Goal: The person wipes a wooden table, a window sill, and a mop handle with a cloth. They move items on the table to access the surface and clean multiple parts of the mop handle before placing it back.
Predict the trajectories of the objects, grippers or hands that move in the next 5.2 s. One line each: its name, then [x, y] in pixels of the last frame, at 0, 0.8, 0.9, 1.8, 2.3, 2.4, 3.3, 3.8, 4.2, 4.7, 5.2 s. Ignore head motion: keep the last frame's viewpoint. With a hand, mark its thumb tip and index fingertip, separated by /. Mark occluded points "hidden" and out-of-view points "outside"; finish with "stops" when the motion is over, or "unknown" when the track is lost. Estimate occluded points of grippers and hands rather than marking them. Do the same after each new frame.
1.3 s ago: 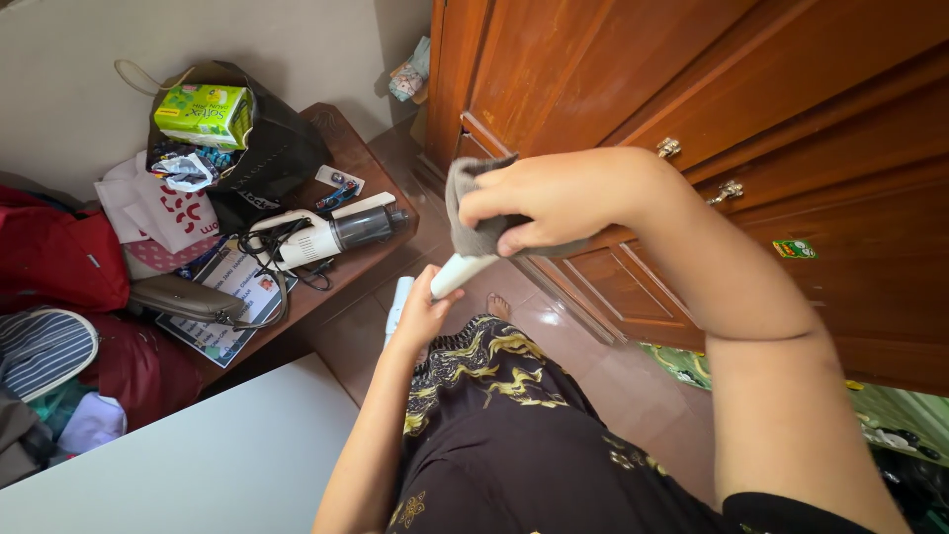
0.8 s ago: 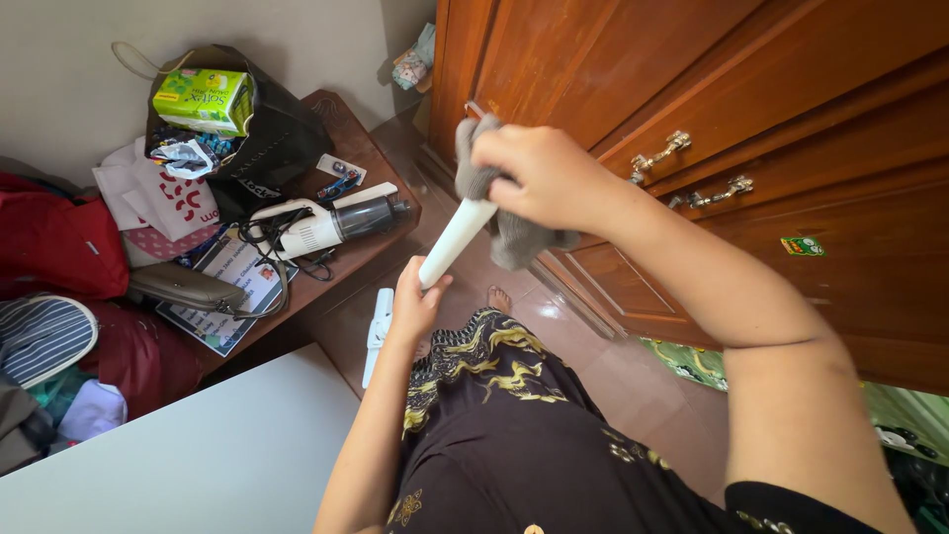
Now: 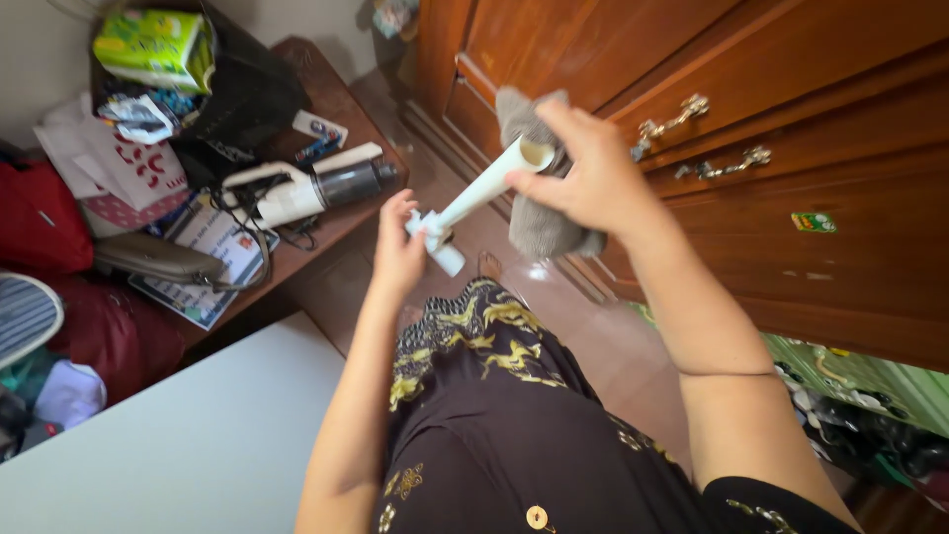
grey cloth: [546, 193] [488, 70] [473, 48] outside outside outside outside outside outside outside outside
white mop handle with floor head: [472, 199] [467, 126] [458, 111] [423, 64] [419, 65] [420, 64] [425, 76] [417, 72] [369, 4] stops
left hand: [424, 229]/[410, 192] [386, 207]/[382, 191] [386, 188]/[382, 172] [360, 125]/[356, 116] [356, 121]/[353, 113] [355, 121]/[351, 113] [351, 123]/[346, 114] [348, 124]/[342, 115] [344, 117]/[339, 110] outside outside
right hand: [511, 179]/[530, 119] [473, 69]/[482, 23] [462, 44]/[470, 3] outside outside outside outside outside outside outside unknown

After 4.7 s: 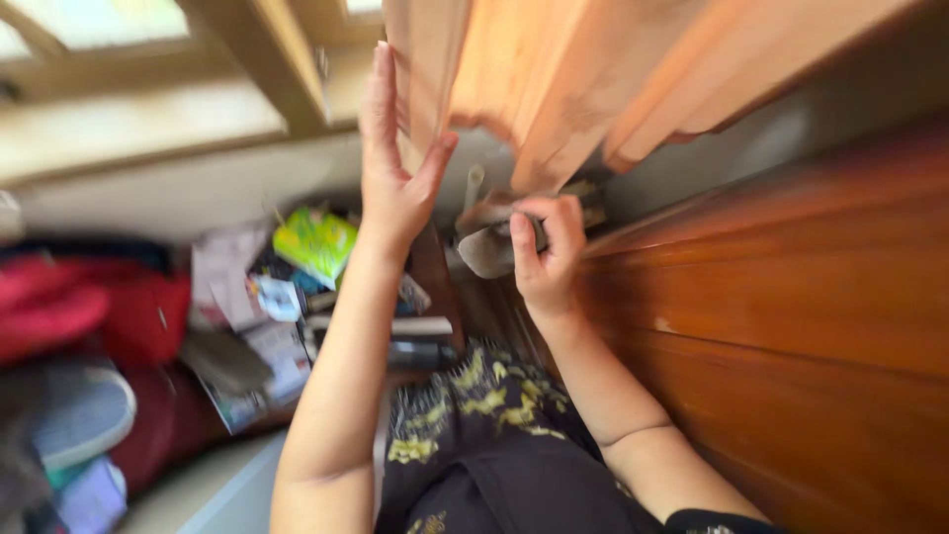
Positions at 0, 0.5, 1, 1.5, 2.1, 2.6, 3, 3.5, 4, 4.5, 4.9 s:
grey cloth: [497, 248] outside outside [589, 96] [510, 346] outside outside outside outside outside outside
peach floral curtain: [571, 74] outside outside outside [503, 169] hidden hidden hidden hidden hidden hidden
left hand: [452, 135]/[383, 57] [574, 56]/outside [577, 29]/outside [530, 121]/[551, 71] [482, 371]/[481, 337] [553, 520]/[561, 478] outside outside outside outside outside
right hand: [513, 214]/[520, 208] outside outside [543, 132]/[566, 102] [505, 379]/[531, 342] outside/[569, 531] outside outside outside outside outside

